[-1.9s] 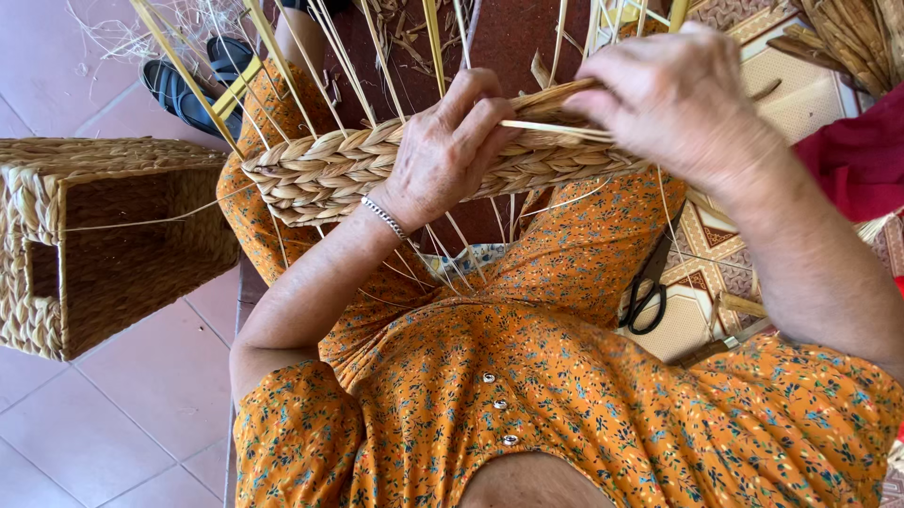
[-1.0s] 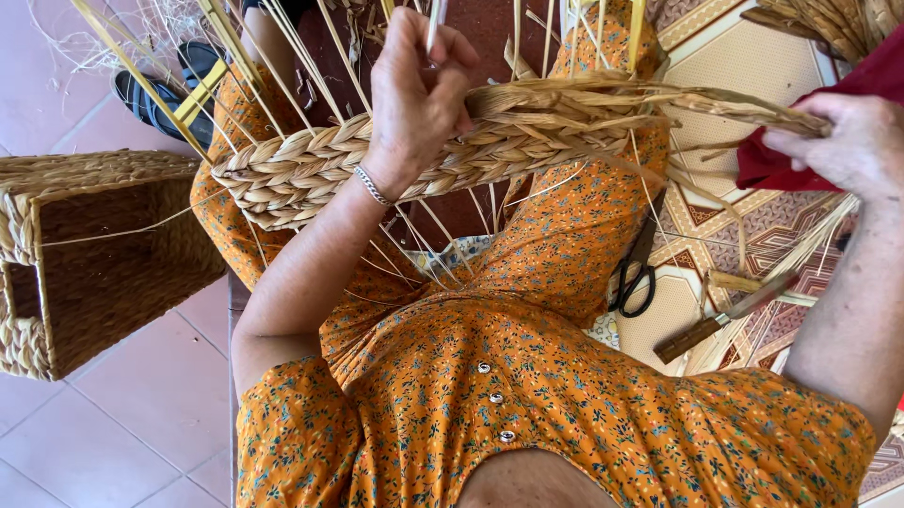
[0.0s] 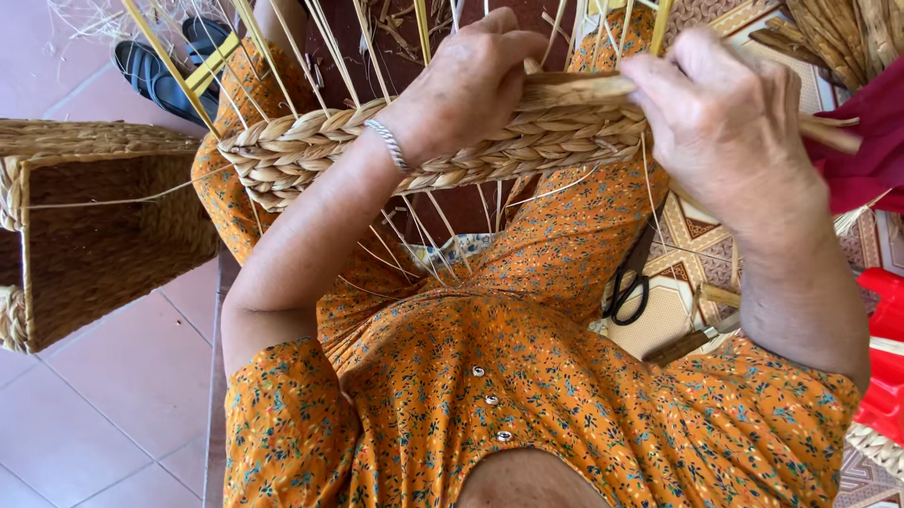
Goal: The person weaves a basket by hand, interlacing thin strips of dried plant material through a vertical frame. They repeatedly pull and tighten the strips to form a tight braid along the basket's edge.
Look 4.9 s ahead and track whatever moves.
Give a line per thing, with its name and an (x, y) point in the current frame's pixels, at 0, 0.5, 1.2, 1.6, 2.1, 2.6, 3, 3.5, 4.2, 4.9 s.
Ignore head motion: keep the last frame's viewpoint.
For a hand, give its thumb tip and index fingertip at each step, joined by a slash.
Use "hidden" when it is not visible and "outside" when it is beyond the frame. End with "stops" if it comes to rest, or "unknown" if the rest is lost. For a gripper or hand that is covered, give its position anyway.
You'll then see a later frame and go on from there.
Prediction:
partly woven basket on yellow frame: (417, 138) (407, 154) (407, 146) (409, 150) (412, 148) (428, 155) (431, 150) (427, 143) (428, 138) (420, 143)
brown dried weaving strands: (579, 92) (589, 106) (539, 82) (574, 109) (597, 119) (601, 98) (619, 94) (624, 103) (654, 100) (604, 98)
left hand: (514, 68)/(543, 43) (552, 105)/(531, 80) (512, 134)/(497, 108) (527, 56)/outside (536, 62)/(548, 48) (572, 145)/(553, 112) (565, 108)/(565, 87) (555, 92)/(546, 80) (543, 50)/(537, 20) (544, 54)/(543, 41)
right hand: (628, 91)/(635, 64) (620, 83)/(620, 88) (549, 76)/(584, 74) (594, 91)/(617, 87) (615, 172)/(618, 138) (627, 57)/(650, 48) (643, 98)/(637, 52) (607, 89)/(652, 72) (791, 121)/(807, 98) (628, 123)/(645, 106)

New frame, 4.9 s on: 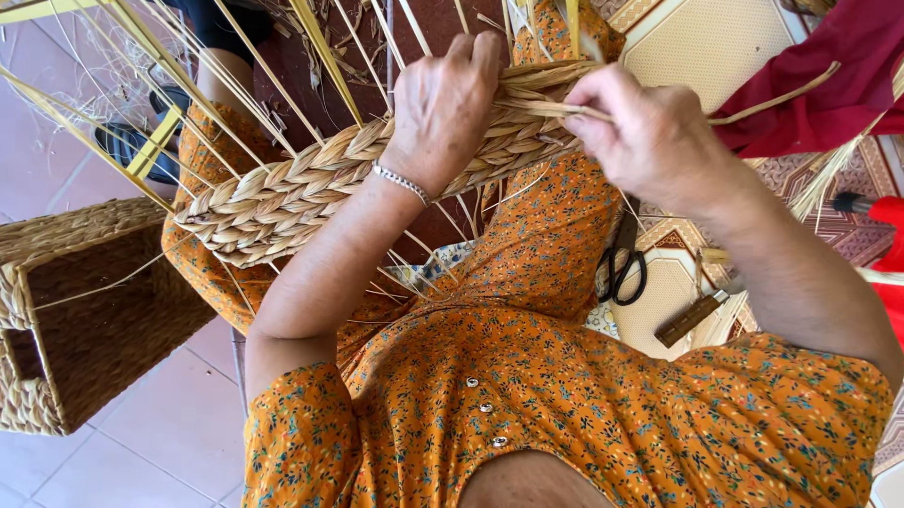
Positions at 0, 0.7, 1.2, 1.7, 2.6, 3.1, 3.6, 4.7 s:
partly woven basket on yellow frame: (374, 169) (360, 173) (370, 181) (366, 186) (380, 179) (372, 184) (352, 188) (363, 191)
brown dried weaving strands: (544, 96) (522, 81) (568, 88) (524, 83) (556, 99) (554, 98) (565, 101) (578, 100)
left hand: (480, 61)/(475, 49) (509, 132)/(520, 52) (510, 90)/(520, 53) (497, 108)/(494, 100) (490, 60)/outside (499, 85)/(524, 52) (537, 84)/(515, 73) (504, 65)/outside
right hand: (568, 119)/(582, 100) (575, 56)/(576, 56) (587, 53)/(599, 46) (527, 81)/(569, 68) (583, 150)/(615, 113) (587, 104)/(589, 92) (562, 61)/(568, 68) (774, 50)/(776, 38)

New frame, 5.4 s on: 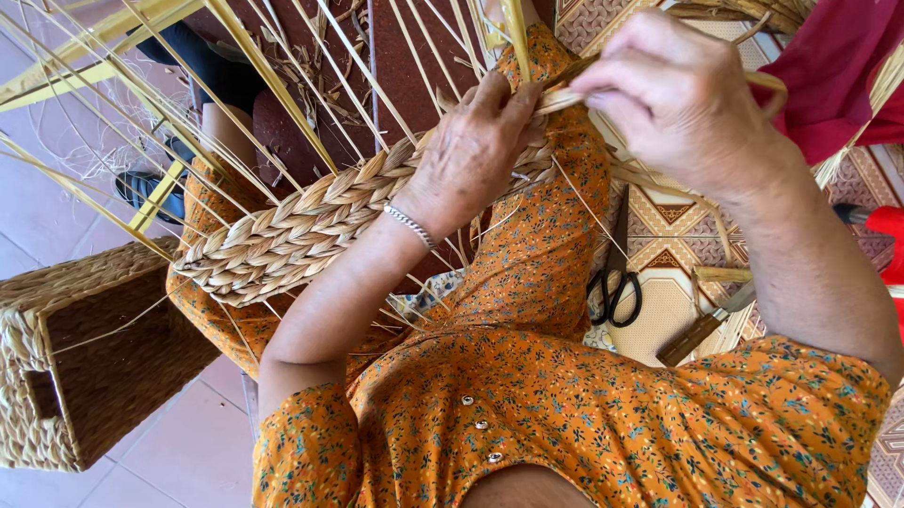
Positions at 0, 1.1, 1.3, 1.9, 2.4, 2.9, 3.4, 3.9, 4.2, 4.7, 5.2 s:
partly woven basket on yellow frame: (360, 205) (374, 199) (382, 201) (409, 166) (391, 158) (428, 144) (402, 158) (409, 191) (403, 229) (449, 177) (449, 177)
brown dried weaving strands: (562, 96) (573, 96) (592, 85) (636, 54) (611, 57) (623, 89) stops
tied bundle of thin pale strips: (862, 120) (862, 120) (862, 120) (862, 120) (862, 120) (862, 120) (862, 120) (862, 120) (821, 122) (795, 123) (842, 112)
left hand: (530, 126)/(526, 84) (572, 121)/(530, 105) (527, 180)/(536, 127) (353, 219)/(355, 208) (189, 194)/(182, 185) (209, 143)/(232, 149) (174, 146)/(210, 149) (131, 263)/(143, 296) (116, 328)/(85, 327) (191, 263)/(188, 259) (431, 224)/(390, 133)
right hand: (575, 93)/(578, 81) (550, 64)/(570, 54) (603, 61)/(618, 63) (755, 26)/(722, 33) (639, 54)/(622, 63) (646, 45)/(643, 59) (623, 80)/(602, 86) (577, 115)/(565, 119) unknown

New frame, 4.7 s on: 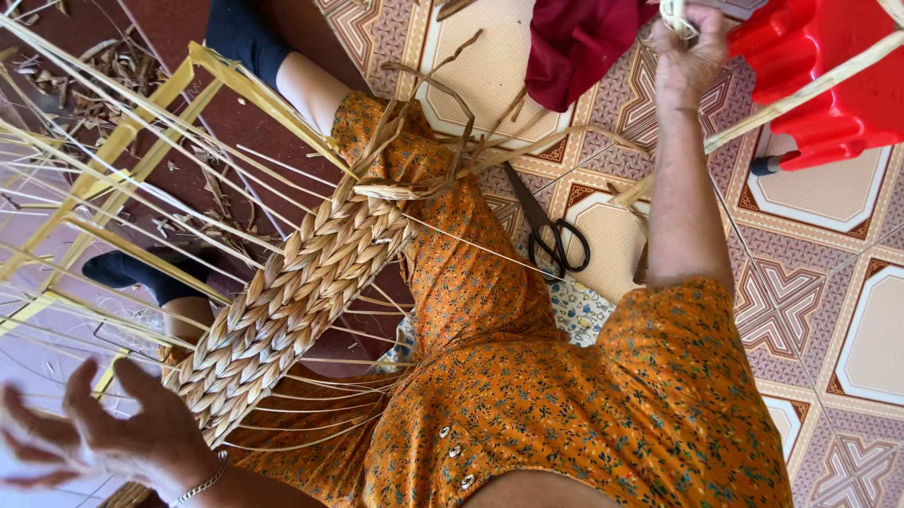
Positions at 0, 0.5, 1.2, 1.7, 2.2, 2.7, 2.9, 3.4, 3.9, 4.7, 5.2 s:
tied bundle of thin pale strips: (675, 17) (392, 245) (206, 274) (352, 170) (370, 159) (461, 128) (469, 133) (563, 68) (600, 69) (664, 10) outside
single thin pale strip: hidden hidden hidden hidden hidden (408, 175) (419, 167) (424, 117) (417, 96) (227, 179) (366, 82)
left hand: (120, 377)/(112, 377) (255, 324)/(178, 237) (283, 254)/(276, 216) (321, 171)/(289, 147) (368, 184)/(355, 181) (368, 221)/(362, 211) (375, 228)/(368, 220) (300, 234)/(307, 233) (190, 282)/(193, 279) (192, 303)/(193, 296) (268, 264)/(274, 261)
right hand: (657, 10)/(678, 4) (486, 129)/(504, 131) (452, 77)/(435, 58) outside outside (494, 27)/(496, 6) (493, 32)/(505, 14) outside outside outside outside

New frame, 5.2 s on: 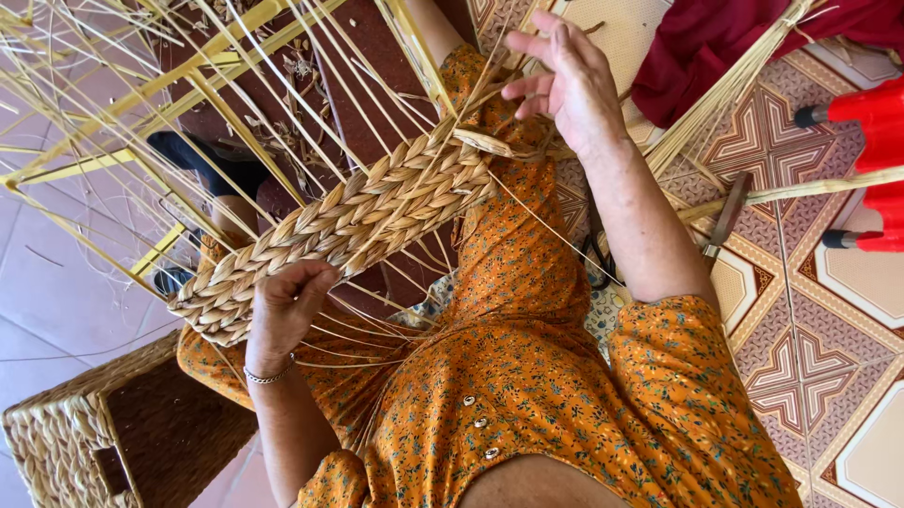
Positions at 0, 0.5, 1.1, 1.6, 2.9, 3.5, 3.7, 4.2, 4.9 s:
brown dried weaving strands: (501, 92) (501, 92) (501, 92) (501, 92) (501, 92) (501, 92) (501, 92) (501, 92) (538, 142)
single thin pale strip: (445, 141) (499, 136) (452, 153) (474, 164) (484, 192) (475, 201) (463, 206) (497, 210) (667, 203)
left hand: (330, 272)/(334, 270) (337, 269)/(339, 265) (219, 164)/(217, 177) (241, 200)/(176, 190) (435, 183)/(449, 174) (416, 187)/(421, 176) (419, 190)/(423, 178) (489, 199)/(490, 187) (500, 148)/(501, 142)
right hand: (566, 32)/(540, 18) outside (584, 142)/(587, 158) (590, 173)/(587, 180) (597, 217)/(596, 228) (553, 218)/(554, 202) (531, 210)/(529, 197) (503, 209)/(502, 199) (699, 149)/(700, 153)

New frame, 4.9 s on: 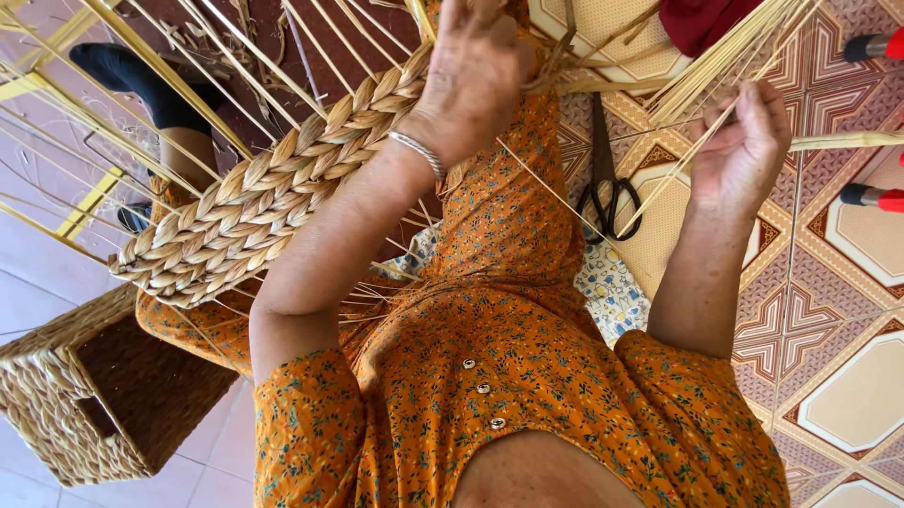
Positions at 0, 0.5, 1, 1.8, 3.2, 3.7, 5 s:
partly woven basket on yellow frame: (290, 183) (313, 186) (323, 160) (299, 160) (315, 183) (301, 239) (356, 180)
brown dried weaving strands: (565, 63) (474, 15) (559, 42) outside (459, 93) (440, 160) (431, 123)
single thin pale strip: (692, 152) (561, 130) (512, 162) (509, 146) (513, 163) (507, 162) (534, 150)
left hand: (509, 68)/(510, 60) outside outside outside (422, 22)/(422, 9) (407, 97)/(405, 105) (238, 203)/(202, 160)
right hand: (743, 89)/(744, 94) (559, 90)/(563, 86) (467, 60)/(470, 54) (483, 46)/(482, 25) outside/(435, 8) (415, 42)/(403, 51) outside

